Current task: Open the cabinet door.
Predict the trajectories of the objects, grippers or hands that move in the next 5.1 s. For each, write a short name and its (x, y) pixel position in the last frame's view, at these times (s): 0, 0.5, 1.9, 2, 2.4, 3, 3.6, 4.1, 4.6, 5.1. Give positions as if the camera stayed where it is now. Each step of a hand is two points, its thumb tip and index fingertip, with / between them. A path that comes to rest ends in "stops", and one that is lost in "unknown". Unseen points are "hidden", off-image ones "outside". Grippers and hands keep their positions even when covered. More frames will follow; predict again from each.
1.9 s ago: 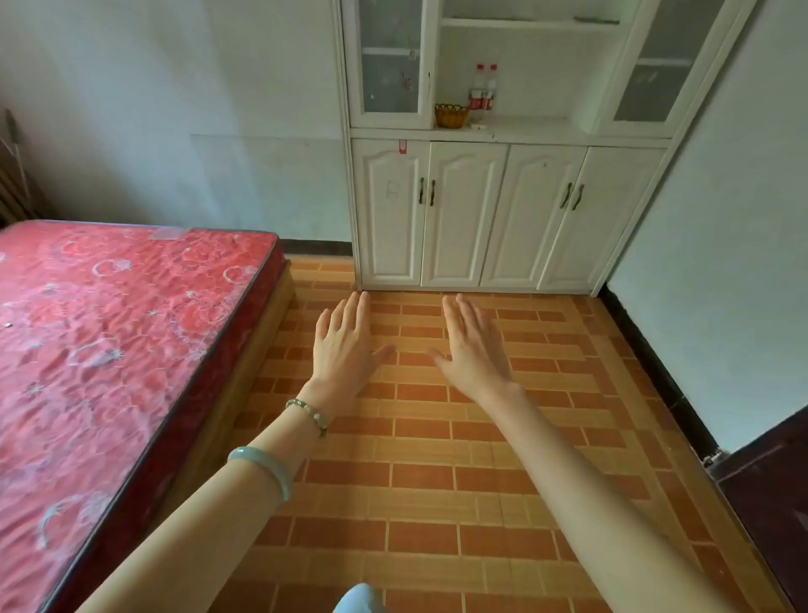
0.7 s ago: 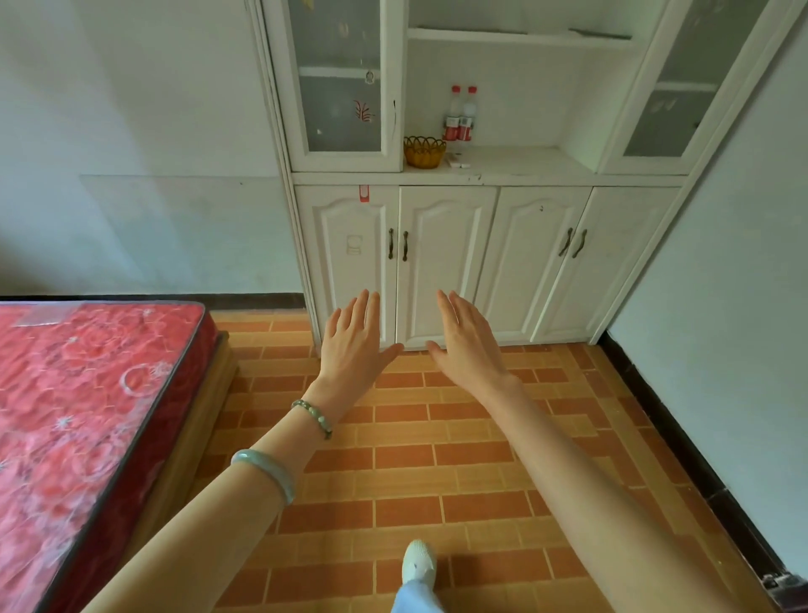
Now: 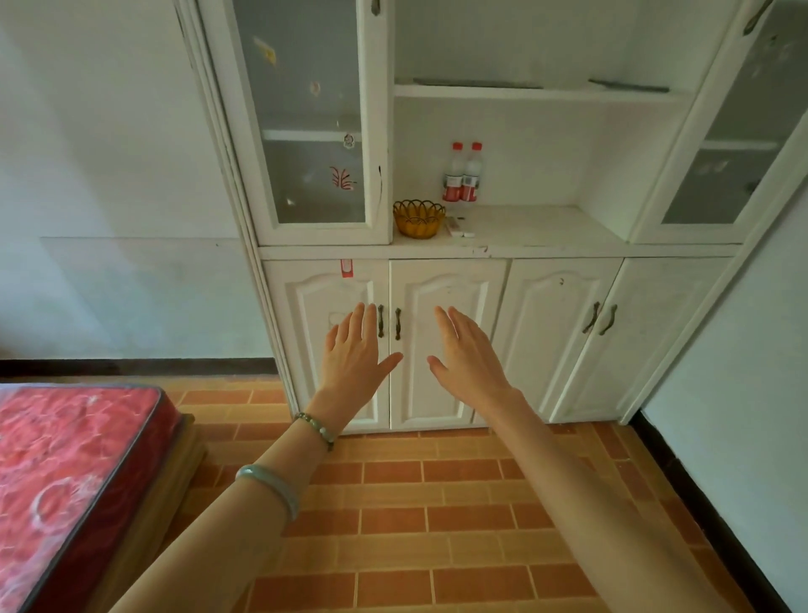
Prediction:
white glass-paneled cabinet door with stickers: (309, 114) (309, 114) (309, 114) (309, 114) (309, 114) outside outside outside outside outside
left hand: (401, 350)/(367, 302) (401, 261)/(376, 227) (397, 49)/(371, 3) (397, 23)/outside outside outside outside outside outside outside
right hand: (429, 351)/(440, 302) (421, 259)/(428, 226) (415, 61)/(424, 20) (418, 36)/outside outside outside outside outside outside outside

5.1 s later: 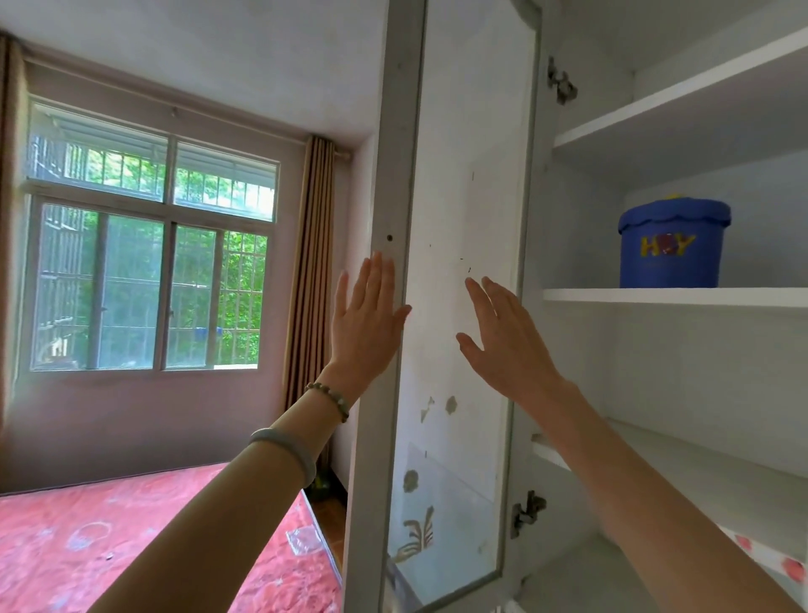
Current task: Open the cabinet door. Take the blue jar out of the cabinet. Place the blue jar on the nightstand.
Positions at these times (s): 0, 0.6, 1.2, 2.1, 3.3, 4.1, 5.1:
white glass-paneled cabinet door with stickers: (454, 303) (461, 272) (461, 272) (461, 272) (461, 272) (461, 272) hidden
blue jar with yellow-knobbed lid: (672, 245) (672, 245) (661, 241) (655, 223) (578, 430) outside hidden
left hand: (405, 304)/(383, 263) (574, 322)/(548, 288) (633, 246)/(605, 218) (645, 223)/(612, 197) (587, 448)/(505, 370) outside unknown
right hand: (457, 325)/(470, 273) (611, 323)/(622, 268) (663, 252)/(713, 191) (638, 241)/(694, 187) (565, 476)/(632, 372) outside/(80, 511) unknown

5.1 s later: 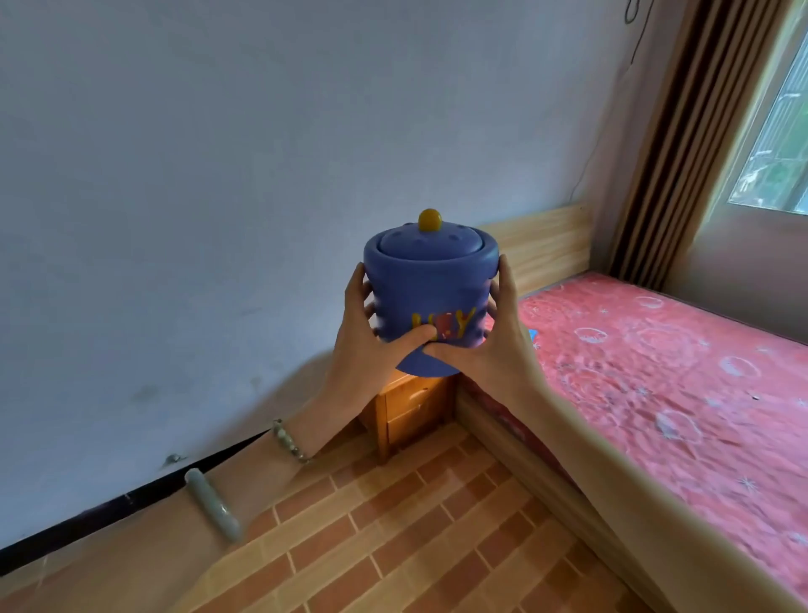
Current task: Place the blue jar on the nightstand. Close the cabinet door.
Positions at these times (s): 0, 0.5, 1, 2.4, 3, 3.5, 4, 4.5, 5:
blue jar with yellow-knobbed lid: (431, 297) (427, 279) (427, 249) (384, 308) (386, 355) (387, 362) (388, 368) stops
left hand: (431, 329)/(378, 266) (427, 285)/(387, 242) (441, 240)/(413, 210) (403, 279)/(381, 268) (404, 330)/(382, 324) unknown
right hand: (418, 346)/(480, 259) (425, 300)/(468, 243) (439, 240)/(467, 205) (404, 281)/(408, 260) (404, 333)/(407, 313) unknown

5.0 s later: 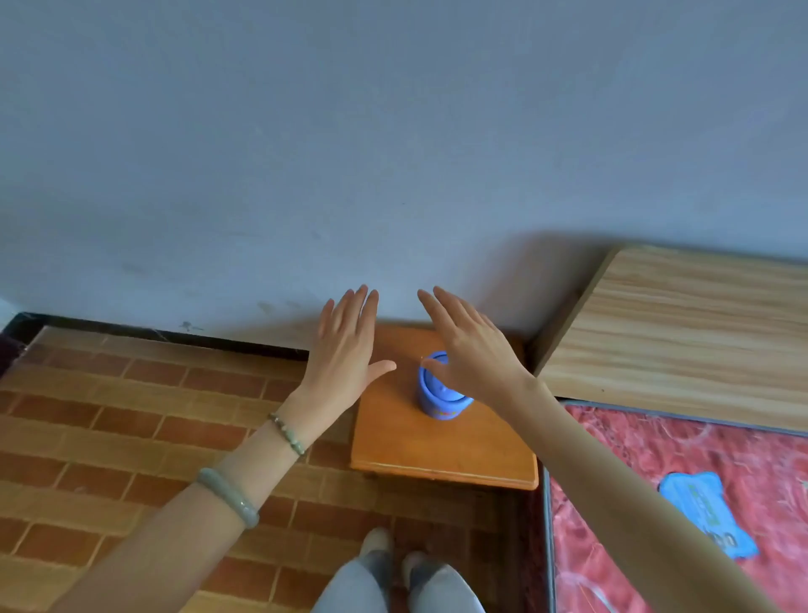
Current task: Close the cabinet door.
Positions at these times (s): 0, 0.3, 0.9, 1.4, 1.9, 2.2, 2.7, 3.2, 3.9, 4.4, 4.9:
left hand: (389, 369)/(367, 298) (331, 380)/(280, 309) outside unknown
right hand: (423, 358)/(421, 287) (364, 367)/(342, 286) outside outside unknown

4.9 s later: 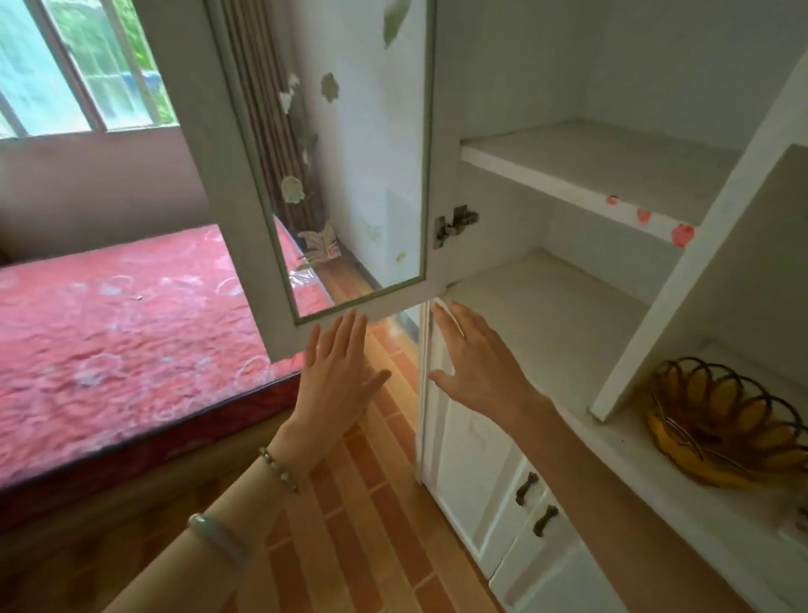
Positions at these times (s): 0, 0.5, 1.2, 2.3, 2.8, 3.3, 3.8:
white glass-paneled cabinet door with stickers: (322, 152) (322, 152) outside (501, 117) (578, 87) (586, 90) (581, 96)
left hand: (384, 368)/(359, 319) (226, 263)/(155, 216) (255, 209)/(218, 172) (526, 333)/(495, 236) (671, 350)/(661, 238) (703, 319)/(704, 217) (670, 320)/(695, 219)
right hand: (423, 367)/(433, 295) (340, 317)/(326, 235) (333, 252)/(338, 160) (536, 323)/(577, 258) (702, 347)/(778, 286) (693, 316)/(766, 258) (696, 330)/(767, 271)

